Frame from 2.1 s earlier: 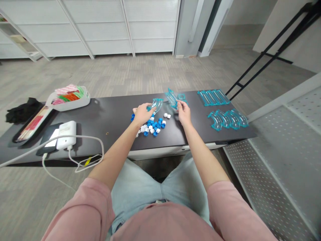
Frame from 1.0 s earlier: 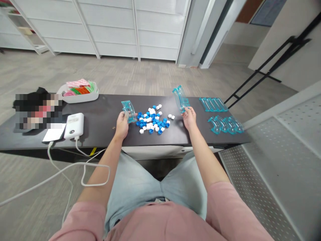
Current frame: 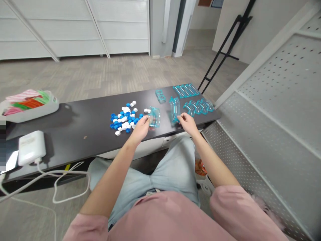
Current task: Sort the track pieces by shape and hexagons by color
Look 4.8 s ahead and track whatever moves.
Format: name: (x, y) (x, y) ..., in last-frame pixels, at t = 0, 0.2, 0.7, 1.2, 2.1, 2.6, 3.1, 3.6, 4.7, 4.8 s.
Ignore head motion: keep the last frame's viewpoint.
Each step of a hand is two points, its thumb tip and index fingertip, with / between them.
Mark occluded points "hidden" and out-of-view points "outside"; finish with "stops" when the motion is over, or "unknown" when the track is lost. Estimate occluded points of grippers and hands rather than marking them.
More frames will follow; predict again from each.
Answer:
clear teal curved track piece: (155, 117) (163, 113) (163, 115) (162, 117) (165, 114) (163, 114) (164, 112) (162, 112) stops
clear teal curved track piece: (154, 117) (162, 114) (162, 116) (161, 117) (164, 115) (163, 114) (163, 113) (161, 112) stops
left hand: (155, 114)/(153, 120) (163, 115)/(161, 117) (163, 118)/(160, 119) (166, 123)/(162, 118) (165, 124)/(165, 117) (163, 122)/(164, 117) (163, 122)/(162, 118) (162, 121)/(162, 117) (164, 121)/(162, 118) (165, 121)/(160, 118)
right hand: (176, 116)/(181, 120) (178, 114)/(180, 120) (178, 115)/(180, 121) (177, 115)/(181, 121) (180, 112)/(183, 116) (182, 114)/(186, 113) (183, 110)/(186, 115) (176, 118)/(186, 116) stops

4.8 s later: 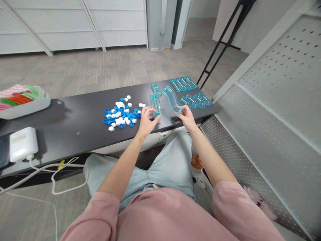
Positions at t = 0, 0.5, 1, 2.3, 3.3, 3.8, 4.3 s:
clear teal S-shaped track piece: (171, 100) (174, 99) (174, 99) (169, 107) stops
clear teal S-shaped track piece: (172, 100) (175, 99) (175, 99) (170, 107) stops
left hand: (160, 116)/(155, 113) (150, 107)/(148, 110) (152, 109)/(150, 109) (159, 114)/(158, 111) (162, 118)/(158, 110) (156, 119)/(159, 109) (158, 118)/(161, 113)
right hand: (172, 113)/(181, 110) (177, 110)/(182, 108) (180, 108)/(184, 108) (171, 115)/(175, 111) (173, 111)/(176, 113) stops

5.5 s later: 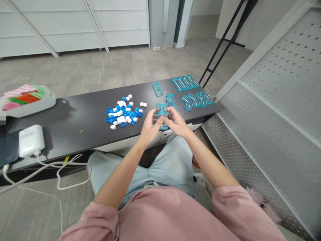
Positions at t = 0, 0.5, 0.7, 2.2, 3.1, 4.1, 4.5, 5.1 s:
clear teal curved track piece: (162, 115) (178, 108) (173, 111) (176, 108) (179, 105) stops
clear teal curved track piece: (160, 116) (136, 114) (136, 116) (133, 118) (150, 126) (170, 110) (172, 108) (170, 107)
clear teal S-shaped track piece: (171, 102) (171, 102) (171, 102) (171, 102) (171, 102) (171, 102) (171, 102) (153, 106)
clear teal S-shaped track piece: (172, 102) (172, 102) (172, 102) (172, 102) (172, 102) (172, 102) (172, 102) (154, 105)
left hand: (163, 117)/(159, 111) (140, 112)/(136, 112) (134, 114)/(135, 112) (139, 125)/(132, 114) (154, 131)/(150, 121) (121, 122)/(120, 120) stops
right hand: (160, 118)/(163, 114) (174, 107)/(178, 108) (169, 112)/(173, 111) (172, 117)/(172, 107) (158, 131)/(157, 116) (169, 116)/(173, 113) (170, 114)/(173, 111) (158, 109)/(159, 102)

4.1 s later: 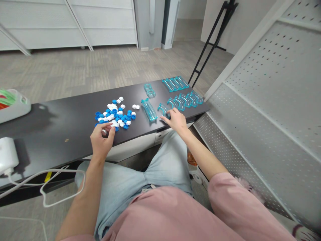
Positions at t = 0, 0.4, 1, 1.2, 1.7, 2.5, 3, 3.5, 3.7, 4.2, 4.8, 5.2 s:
clear teal S-shaped track piece: (149, 110) (149, 110) (147, 108) (146, 103) (136, 127) (136, 137) (112, 141) (120, 141) (125, 139) (137, 136) (140, 135) (142, 133)
clear teal S-shaped track piece: (150, 110) (150, 110) (148, 107) (147, 103) (138, 127) (139, 136) (156, 128) (150, 128) (152, 130) (150, 133) stops
left hand: (113, 127)/(112, 125) (114, 128)/(113, 125) (114, 129)/(113, 126) (117, 127)/(114, 123) (137, 132)/(134, 128) (135, 135)/(131, 139) (101, 126)/(113, 130) (121, 128)/(112, 128) (126, 127)/(120, 124) (135, 126)/(128, 127) (137, 125)/(132, 125) (137, 123)/(134, 122)
right hand: (162, 117)/(166, 114) (163, 115)/(166, 112) (151, 111)/(152, 104) (151, 108)/(149, 105) (137, 130)/(138, 126) (140, 125)/(131, 124) (153, 111)/(142, 115) (143, 120)/(149, 119) (140, 124)/(150, 122) (139, 125)/(144, 125) (136, 130)/(140, 125) (134, 132)/(141, 123)

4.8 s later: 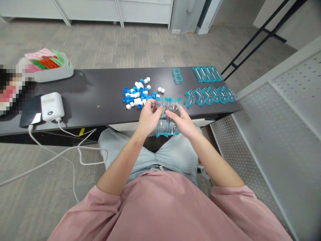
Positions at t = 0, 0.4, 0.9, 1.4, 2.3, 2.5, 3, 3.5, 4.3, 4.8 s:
clear teal S-shaped track piece: (162, 118) (164, 116) (162, 114) (165, 117) (177, 105) (171, 100) (166, 100) (166, 99) (162, 97) (165, 83)
clear teal S-shaped track piece: (174, 117) (175, 116) (176, 116) (174, 117) (185, 106) (179, 102) (173, 98) (172, 98) (169, 93) (172, 80)
short teal track piece: (177, 72) (177, 72) (177, 72) (177, 72) (177, 72) (177, 72) (177, 72) (177, 72) (177, 71) (193, 70)
pile of blue and white hexagons: (140, 94) (140, 94) (140, 94) (140, 94) (137, 96) (133, 95) (128, 94) stops
left hand: (162, 107)/(158, 106) (162, 106)/(159, 104) (161, 103)/(159, 103) (165, 105)/(162, 104) (164, 95)/(168, 94) (153, 93)/(157, 93) (151, 93)/(154, 91) (168, 105)/(167, 99) (168, 105)/(170, 98) (171, 91)/(172, 84)
right hand: (164, 110)/(166, 107) (162, 112)/(167, 106) (168, 103)/(169, 103) (162, 112)/(168, 105) (176, 100)/(183, 97) (170, 96)/(177, 93) (165, 94)/(171, 91) (172, 96)/(170, 93) (174, 80)/(174, 72) (186, 79)/(185, 72)

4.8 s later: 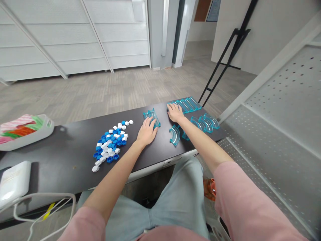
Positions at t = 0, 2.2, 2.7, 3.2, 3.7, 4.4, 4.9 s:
clear teal S-shaped track piece: (149, 119) (158, 113) stops
clear teal S-shaped track piece: (154, 118) (164, 111) stops

